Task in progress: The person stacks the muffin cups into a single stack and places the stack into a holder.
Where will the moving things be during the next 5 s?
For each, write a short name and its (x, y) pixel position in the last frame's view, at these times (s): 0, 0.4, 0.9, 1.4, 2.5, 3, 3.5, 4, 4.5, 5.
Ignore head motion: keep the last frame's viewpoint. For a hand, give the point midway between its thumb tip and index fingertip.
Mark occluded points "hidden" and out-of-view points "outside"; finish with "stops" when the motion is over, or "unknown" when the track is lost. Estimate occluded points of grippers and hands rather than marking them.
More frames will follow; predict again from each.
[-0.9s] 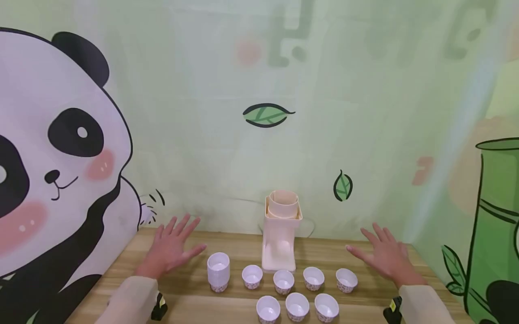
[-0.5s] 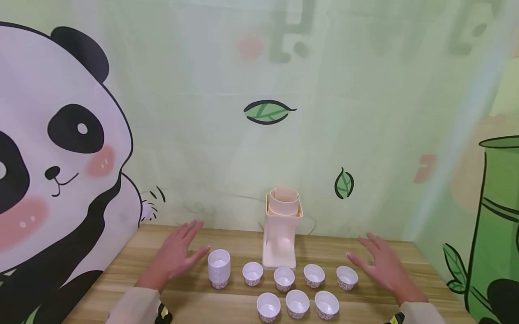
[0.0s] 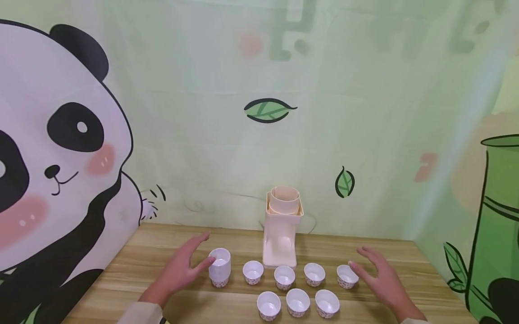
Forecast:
white patterned muffin cup: (347, 276) (347, 276) (347, 276) (347, 276) (346, 276) (346, 276) (345, 275) (341, 273) (329, 270) (316, 270)
left hand: (213, 239) (214, 245) (217, 249) stops
right hand: (343, 248) (340, 255) (339, 262) (338, 264) (336, 265) (336, 266) (334, 265) (331, 262) (321, 260) (309, 260)

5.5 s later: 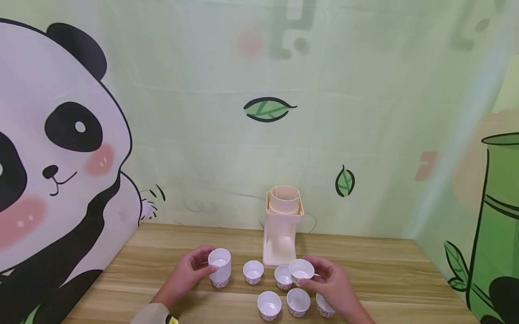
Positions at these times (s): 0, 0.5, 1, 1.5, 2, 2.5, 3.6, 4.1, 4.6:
white patterned muffin cup: (301, 271) (285, 271) (271, 266) (256, 262) (243, 257) (234, 252) (220, 252) (220, 255) (219, 257)
right hand: (294, 261) (281, 261) (267, 257) (255, 252) (243, 246) (234, 243) (222, 242) (221, 245) (222, 247)

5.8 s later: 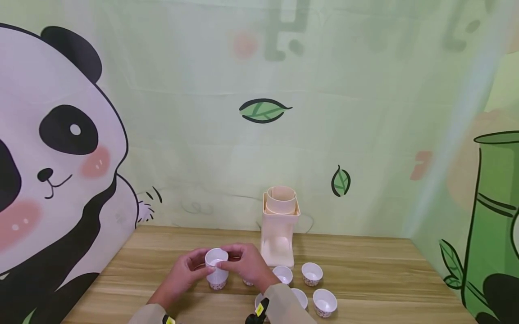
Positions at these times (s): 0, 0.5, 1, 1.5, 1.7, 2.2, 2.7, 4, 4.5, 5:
right hand: (218, 249) (218, 249) (218, 249) (219, 249) (220, 250) (232, 250) (251, 252) (305, 276) (313, 283) (315, 285)

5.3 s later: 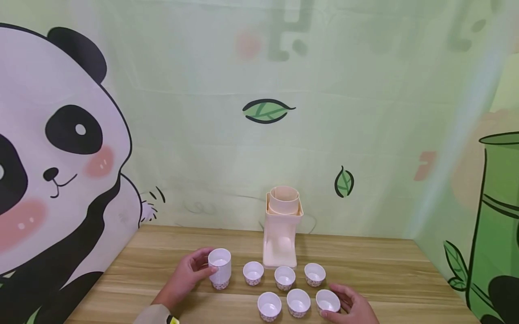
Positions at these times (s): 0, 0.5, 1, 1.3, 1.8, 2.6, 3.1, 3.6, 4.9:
white patterned muffin cup: (328, 302) (328, 302) (324, 296) (320, 293) (310, 286) (293, 277) (280, 271) (266, 265) (236, 252)
right hand: (318, 287) (317, 288) (312, 283) (310, 280) (301, 274) (285, 267) (274, 261) (261, 255) (235, 242)

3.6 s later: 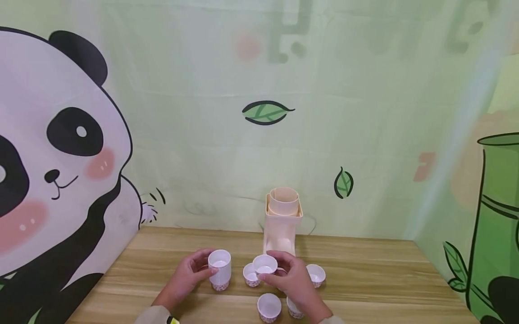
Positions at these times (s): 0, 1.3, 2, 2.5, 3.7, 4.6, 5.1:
white patterned muffin cup: (265, 266) (236, 253) (224, 250) (222, 252) (219, 257) stops
right hand: (261, 256) (235, 243) (225, 241) (222, 243) (219, 247) stops

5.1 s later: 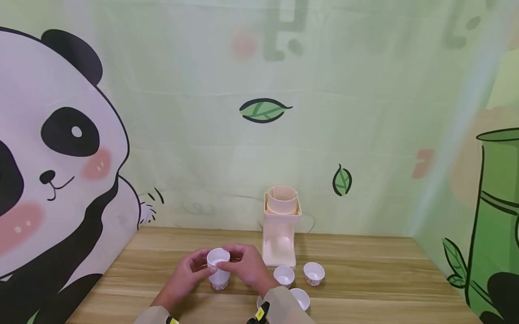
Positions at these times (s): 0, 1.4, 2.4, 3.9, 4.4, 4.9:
right hand: (219, 248) (232, 247) (264, 256) (290, 283) (290, 286) (289, 287)

